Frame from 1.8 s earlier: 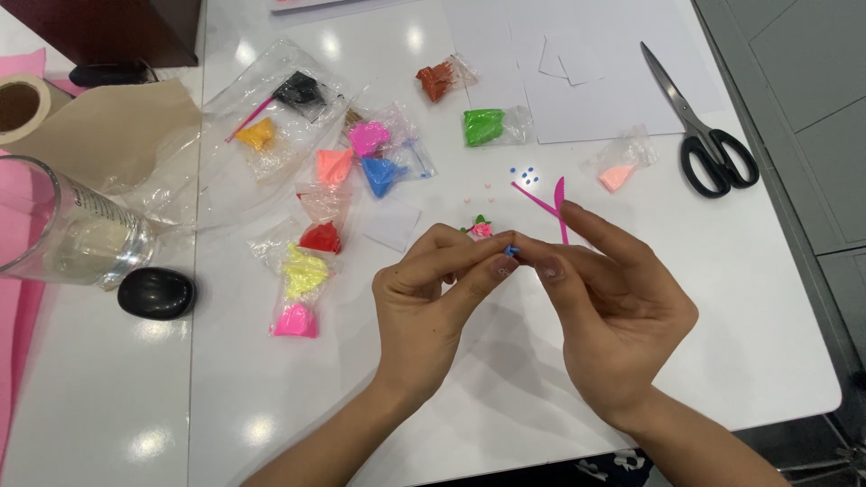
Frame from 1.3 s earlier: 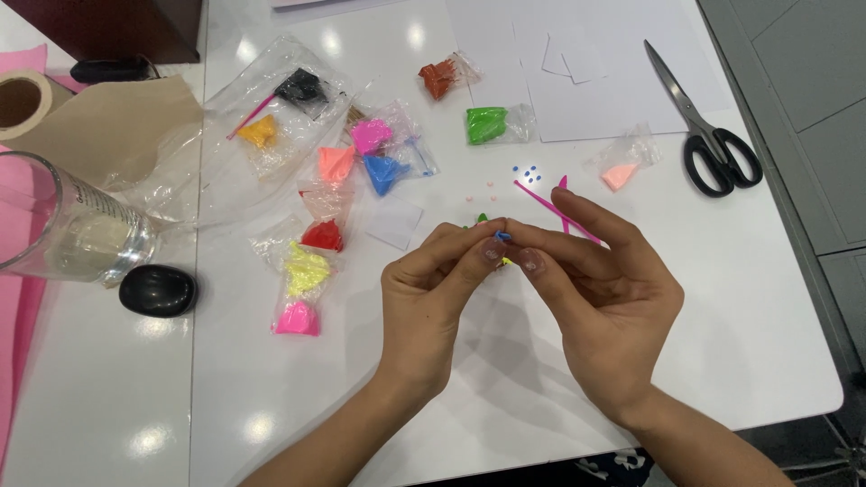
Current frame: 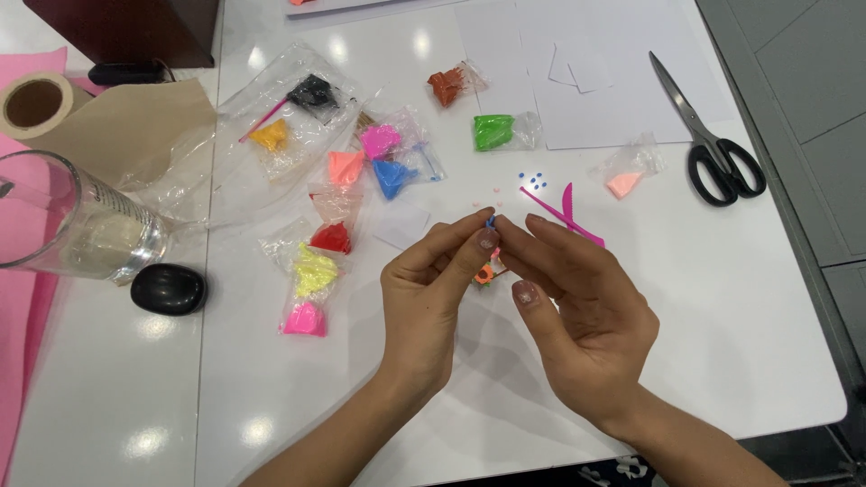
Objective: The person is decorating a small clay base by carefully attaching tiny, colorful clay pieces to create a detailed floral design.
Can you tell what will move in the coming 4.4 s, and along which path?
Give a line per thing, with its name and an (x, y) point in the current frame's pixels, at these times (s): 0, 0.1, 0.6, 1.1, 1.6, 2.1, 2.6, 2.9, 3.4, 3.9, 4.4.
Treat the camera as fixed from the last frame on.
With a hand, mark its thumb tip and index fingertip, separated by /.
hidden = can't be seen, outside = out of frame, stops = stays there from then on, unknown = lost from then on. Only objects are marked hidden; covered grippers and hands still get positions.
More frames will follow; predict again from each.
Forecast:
small blue clay rosebud: (490, 222) (494, 222) (502, 235) (508, 242) (510, 249) (511, 254) (471, 221) (463, 217) (476, 225) (478, 208) hidden
left hand: (490, 243)/(488, 212) (494, 242)/(493, 211) (502, 254)/(503, 226) (504, 256)/(503, 224) (510, 260)/(505, 234) (512, 265)/(505, 239) (469, 237)/(475, 208) (456, 228)/(475, 204) (467, 237)/(485, 214) (473, 221)/(484, 206) (468, 226)/(478, 214)
right hand: (521, 287)/(535, 229) (527, 284)/(543, 230) (549, 280)/(559, 239) (554, 284)/(563, 244) (559, 289)/(570, 250) (563, 297)/(578, 254) (619, 169)/(620, 155) (559, 192)/(557, 185) (546, 184)/(545, 179) (432, 298)/(436, 298) (405, 320)/(400, 329)

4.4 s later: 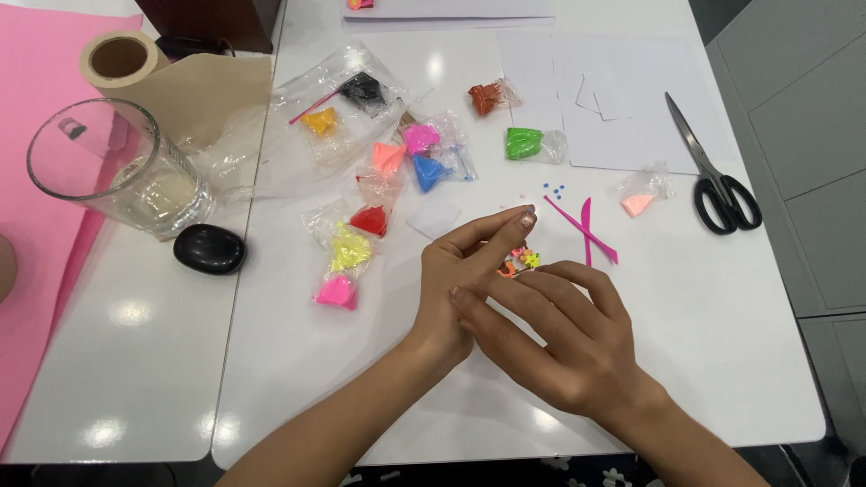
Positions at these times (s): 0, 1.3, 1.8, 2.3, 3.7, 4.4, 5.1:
small blue clay rosebud: hidden hidden hidden (546, 221) (549, 223) (560, 241) (560, 250)
left hand: (529, 219)/(531, 213) (533, 227)/(537, 228) (538, 245)/(548, 228) (542, 234)/(546, 212) (540, 236)/(540, 213) (549, 250)/(549, 219) (545, 257)/(543, 237)
right hand: (470, 295)/(466, 302) (478, 301)/(475, 300) (486, 309)/(478, 304) (574, 225)/(565, 228) (634, 258)/(561, 223) (651, 290)/(564, 239) (657, 324)/(565, 243)

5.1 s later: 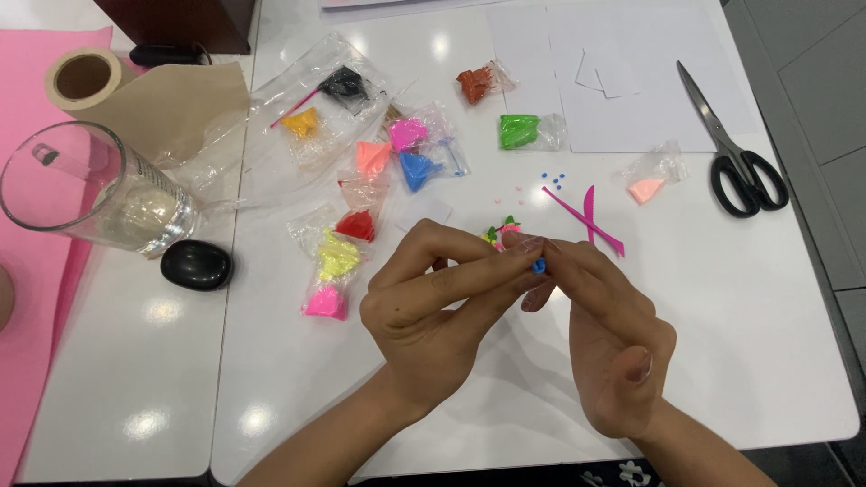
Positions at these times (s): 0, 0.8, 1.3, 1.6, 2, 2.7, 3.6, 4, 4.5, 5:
small blue clay rosebud: (539, 265) (534, 249) (536, 253) (532, 246) (524, 248) (487, 215) hidden hidden (563, 217) (556, 238)
left hand: (524, 271)/(517, 253) (526, 257)/(519, 232) (527, 257)/(522, 238) (522, 251)/(519, 229) (516, 244)/(509, 235) (487, 231)/(481, 208) (521, 227)/(551, 228) (536, 221)/(500, 250) (565, 224)/(562, 220) (557, 257)/(553, 232)
right hand: (646, 352)/(547, 254) (650, 333)/(545, 247) (662, 330)/(545, 248) (653, 314)/(538, 241) (686, 211)/(614, 171) (517, 190)/(517, 187) (483, 246)/(484, 259) (489, 268)/(487, 262) (589, 223)/(585, 228) (583, 194)/(563, 210)

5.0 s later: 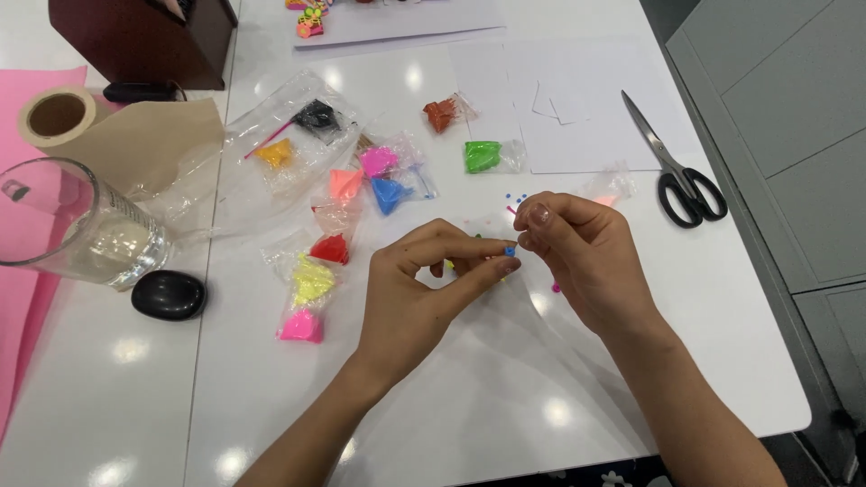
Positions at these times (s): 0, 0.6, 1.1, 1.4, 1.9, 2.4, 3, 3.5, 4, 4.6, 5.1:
small blue clay rosebud: (510, 252) (509, 251) (500, 242) (500, 243) (500, 242) (500, 243) (495, 241) (513, 271) (517, 271) (515, 268) (504, 267)
tiny pale pink clay petal: hidden hidden (518, 213) (519, 214) hidden hidden (514, 220) (527, 259) (525, 262) (520, 262) (507, 261)
left hand: (512, 269)/(508, 246) (510, 268)/(504, 246) (503, 260)/(496, 238) (503, 258)/(498, 239) (503, 258)/(499, 236) (504, 259)/(497, 236) (499, 255)/(492, 232) (511, 281)/(504, 255) (511, 281)/(503, 255) (506, 278)/(498, 252) (499, 273)/(482, 255)
right hand: (536, 211)/(520, 227) (533, 206)/(512, 216) (531, 209)/(511, 213) (530, 208)/(507, 209) (521, 217)/(505, 215) (525, 219)/(512, 222) (525, 224)/(510, 224) (535, 260)/(538, 262) (532, 263)/(535, 266) (533, 264)/(527, 263) (565, 268)/(511, 266)

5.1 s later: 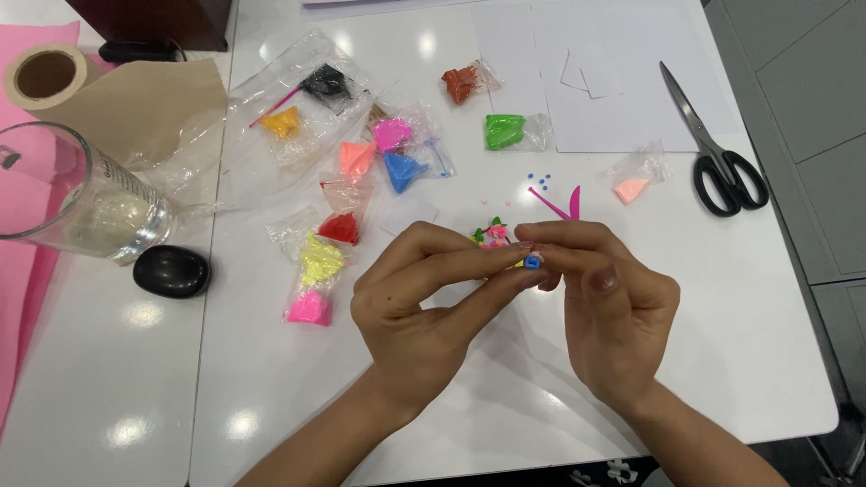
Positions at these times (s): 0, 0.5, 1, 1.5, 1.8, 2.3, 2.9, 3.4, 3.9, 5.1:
small blue clay rosebud: (532, 261) (525, 262) (533, 251) (528, 248) (518, 244) (507, 241) (505, 227) stops
tiny pale pink clay petal: (536, 254) (528, 255) (536, 243) (528, 241) (516, 239) (506, 235) (502, 221) stops
left hand: (526, 268)/(510, 248) (525, 266)/(503, 256) (518, 262)/(509, 245) (514, 253)/(509, 227) (508, 249)/(501, 232) (506, 244)/(491, 230) (499, 236)/(493, 219) (503, 233)/(503, 224) stops
right hand: (602, 266)/(538, 259) (608, 279)/(532, 249) (619, 274)/(537, 247) (626, 277)/(533, 243) (611, 301)/(531, 240) (594, 165)/(581, 154) (509, 197)/(506, 199) (524, 246)/(537, 240) (438, 289)/(439, 292) (481, 278)/(480, 283)

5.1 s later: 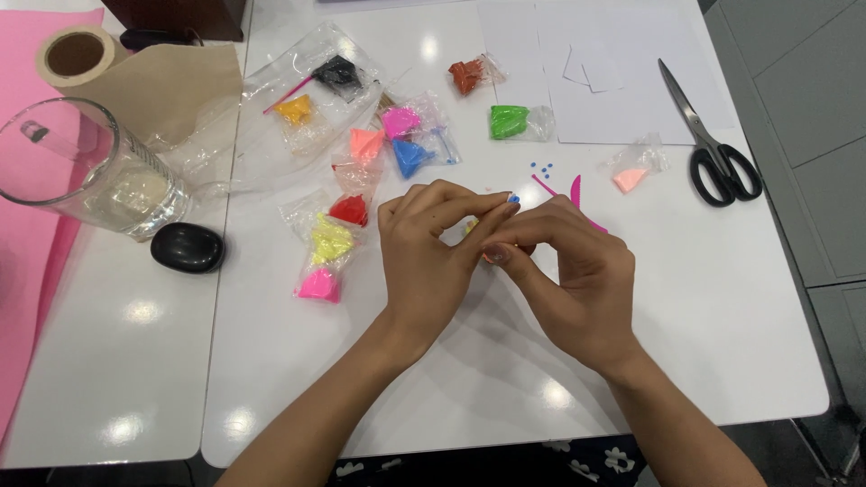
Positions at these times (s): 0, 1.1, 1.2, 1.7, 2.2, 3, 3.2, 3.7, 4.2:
small blue clay rosebud: (514, 199) (515, 198) (516, 197) (515, 197) (515, 196) (576, 306) (583, 334) (593, 367) (594, 373)
tiny pale pink clay petal: (511, 195) (512, 194) (513, 193) (513, 193) (513, 192) (576, 298) (585, 327) (594, 359) (594, 364)
tiny pale pink clay petal: hidden hidden hidden hidden (536, 263) (607, 347) (626, 375) (606, 382) (604, 381)
left hand: (507, 210)/(510, 204) (511, 211)/(513, 204) (512, 210)/(514, 202) (512, 210)/(513, 201) (511, 208)/(511, 202) (571, 318)/(578, 294) (577, 348)/(586, 314) (577, 371)/(594, 342) (580, 375)/(595, 345)
right hand: (491, 244)/(491, 248) (509, 244)/(513, 243) (511, 242)/(515, 244) (520, 232)/(524, 231) (522, 267)/(548, 243) (585, 359)/(640, 275) (605, 393)/(645, 285) (591, 404)/(602, 283) (591, 404)/(602, 291)

